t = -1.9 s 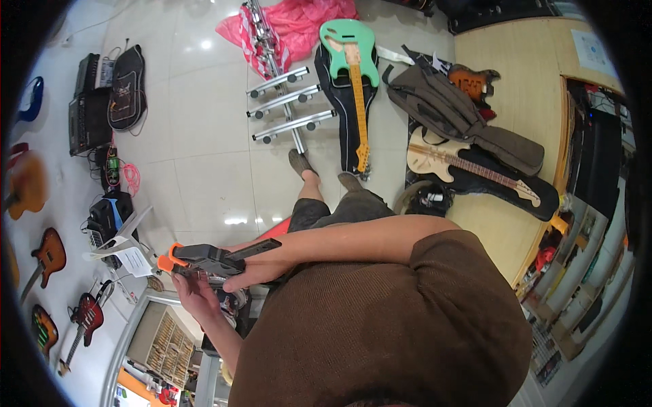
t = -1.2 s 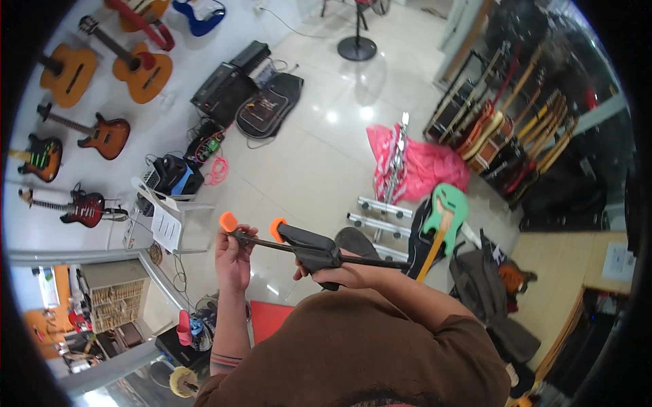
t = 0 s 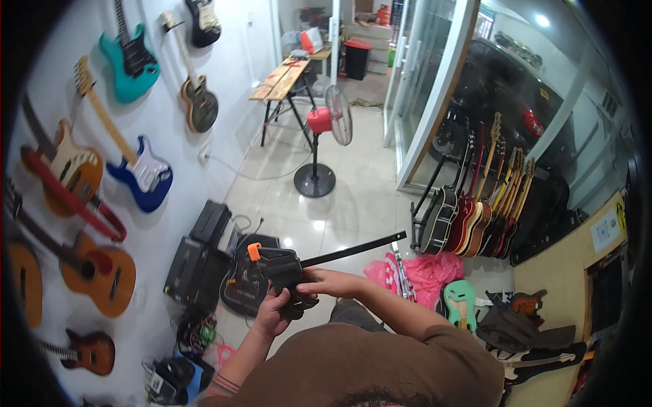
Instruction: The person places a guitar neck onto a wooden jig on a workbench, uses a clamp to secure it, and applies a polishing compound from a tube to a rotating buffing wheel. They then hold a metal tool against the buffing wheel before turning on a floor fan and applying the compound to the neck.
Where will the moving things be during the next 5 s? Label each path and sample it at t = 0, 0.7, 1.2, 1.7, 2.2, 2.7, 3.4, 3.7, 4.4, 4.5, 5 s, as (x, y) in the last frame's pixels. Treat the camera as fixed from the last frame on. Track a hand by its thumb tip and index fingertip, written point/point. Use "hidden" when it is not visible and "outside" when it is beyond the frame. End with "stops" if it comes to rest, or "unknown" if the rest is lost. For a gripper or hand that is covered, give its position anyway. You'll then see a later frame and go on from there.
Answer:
black and orange trigger clamp: (283, 267) (346, 115) (353, 80) (326, 57) (290, 73) (280, 84) hidden hidden hidden hidden hidden
left hand: (285, 289)/(296, 278) (350, 114)/(352, 119) (357, 77)/(358, 78) (336, 63)/(328, 60) (297, 79)/(291, 70) (288, 88)/(279, 84) (355, 58)/(354, 60) (380, 42)/(381, 42) (390, 45)/(390, 47) (391, 45)/(391, 46) (405, 37)/(406, 39)
right hand: (297, 291)/(292, 286) (416, 123)/(406, 127) (391, 84)/(387, 86) (350, 74)/(346, 79) (350, 78)/(349, 83) (363, 81)/(363, 85) (373, 54)/(372, 56) (394, 48)/(393, 50) (402, 38)/(401, 39) (403, 38)/(401, 39) (414, 41)/(413, 41)

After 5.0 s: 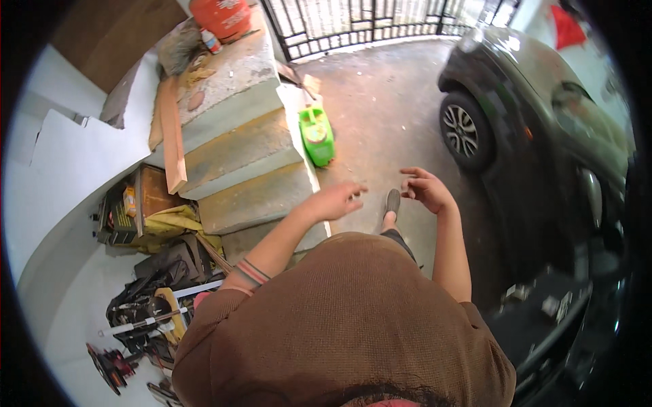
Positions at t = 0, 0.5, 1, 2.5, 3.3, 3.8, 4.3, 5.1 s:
left hand: (360, 204)/(362, 191) (344, 156)/(337, 151) (318, 75)/(310, 72) (372, 305)/(365, 311) outside outside outside outside
right hand: (410, 183)/(400, 175) (389, 129)/(384, 131) (371, 82)/(366, 86) (335, 278)/(337, 281) outside outside outside outside

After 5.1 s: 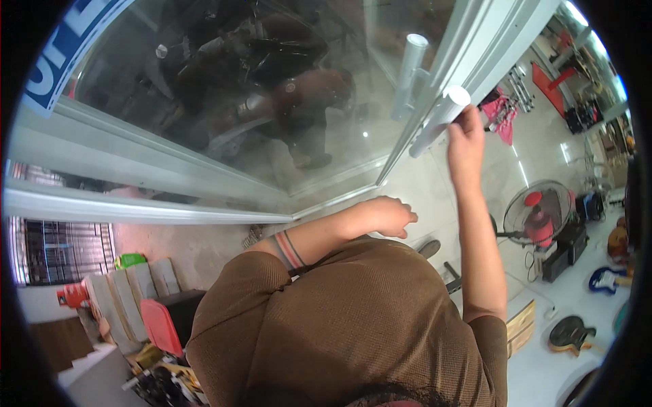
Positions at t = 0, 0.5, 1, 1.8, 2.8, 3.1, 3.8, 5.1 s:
white-framed glass door: (275, 97) (271, 117) (412, 265) hidden hidden hidden hidden hidden
left hand: (405, 237)/(413, 222) (485, 218)/(486, 197) (462, 199)/(449, 188) (546, 122)/(549, 120) (580, 123)/(579, 124) (596, 126)/(596, 127) (600, 117)/(599, 118) (620, 133)/(620, 133)
right hand: (449, 122)/(451, 104) (464, 231)/(448, 199) (503, 183)/(491, 177) (546, 136)/(546, 141) (591, 141)/(588, 146) (598, 150)/(596, 152) (604, 128)/(602, 129) (622, 139)/(621, 139)

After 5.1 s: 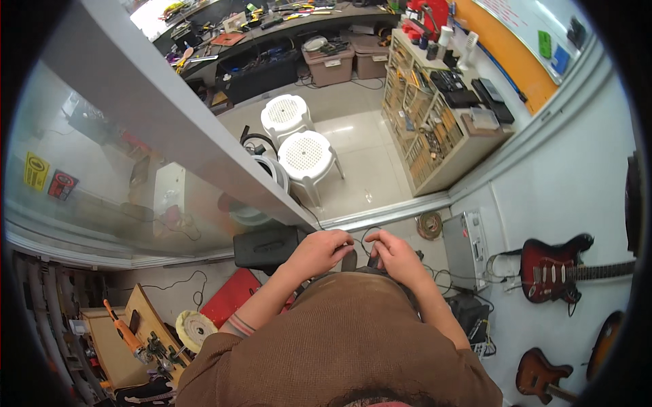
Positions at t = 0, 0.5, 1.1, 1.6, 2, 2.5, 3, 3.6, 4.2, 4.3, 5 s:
left hand: (348, 251)/(349, 244) (341, 162)/(340, 161) (342, 72)/(341, 71) (341, 58)/(339, 57) (295, 79)/(293, 80) (274, 92)/(269, 92) (300, 39)/(297, 40) (288, 23)/(286, 24) (299, 9)/(295, 11) (300, 9)/(296, 11) outside
right hand: (375, 245)/(370, 246) (358, 154)/(351, 156) (366, 69)/(359, 73) (359, 59)/(354, 64) (319, 64)/(316, 70) (292, 54)/(291, 60) (313, 20)/(311, 26) (315, 2)/(313, 5) outside outside outside

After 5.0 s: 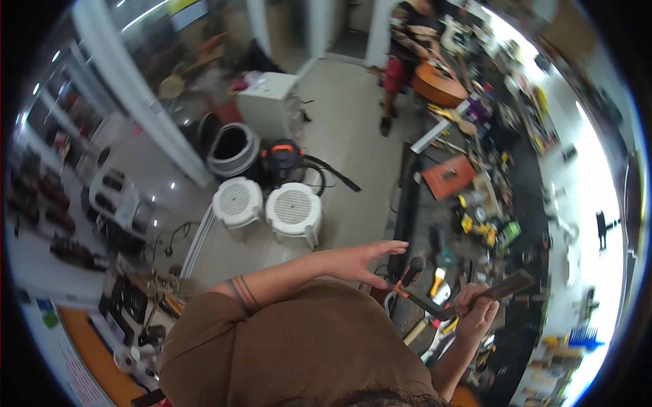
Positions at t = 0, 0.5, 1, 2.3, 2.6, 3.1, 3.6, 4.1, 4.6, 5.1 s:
metal F-clamp with black and orange handle: (453, 308) (239, 185) (159, 154) (81, 186) (88, 156) (103, 98) (121, 54) (154, 32) (180, 26) (197, 14)
left hand: (384, 282)/(404, 249) (222, 205)/(232, 195) (133, 186)/(133, 179) (68, 212)/(70, 213) (77, 172)/(77, 175) (94, 111)/(95, 106) (117, 61)/(122, 53) (159, 29)/(165, 26) (184, 24)/(184, 27) (204, 15)/(206, 17)
right hand: (487, 299)/(465, 302) (290, 122)/(285, 161) (157, 119)/(166, 146) (64, 184)/(68, 187) (79, 152)/(81, 155) (104, 94)/(108, 92) (134, 40)/(136, 43) (162, 15)/(161, 20) (190, 14)/(194, 15) (195, 14)/(202, 15)

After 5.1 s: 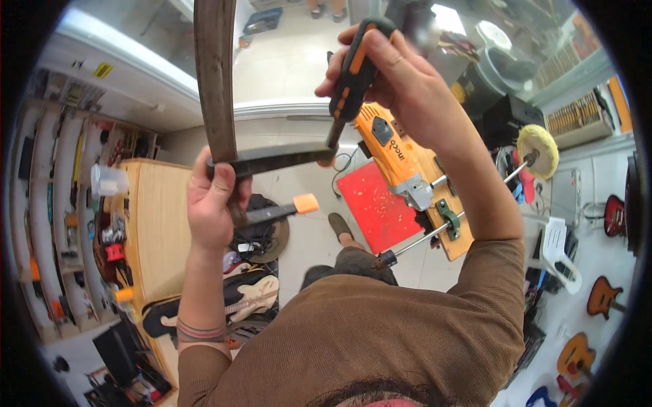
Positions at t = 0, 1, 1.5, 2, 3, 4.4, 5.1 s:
metal F-clamp with black and orange handle: (244, 163) outside (393, 46) (395, 75) (393, 65) (398, 86) (396, 81)
left hand: (219, 161)/(235, 149) outside (390, 46)/(391, 48) (388, 84)/(403, 90) (389, 93)/(398, 95) (389, 87)/(388, 81) (389, 87)/(391, 83)
right hand: (379, 33)/(342, 41) (489, 64)/(483, 60) (453, 76)/(457, 84) (445, 88)/(455, 95) (395, 30)/(404, 33) (437, 113)/(455, 124) (429, 88)/(449, 96)

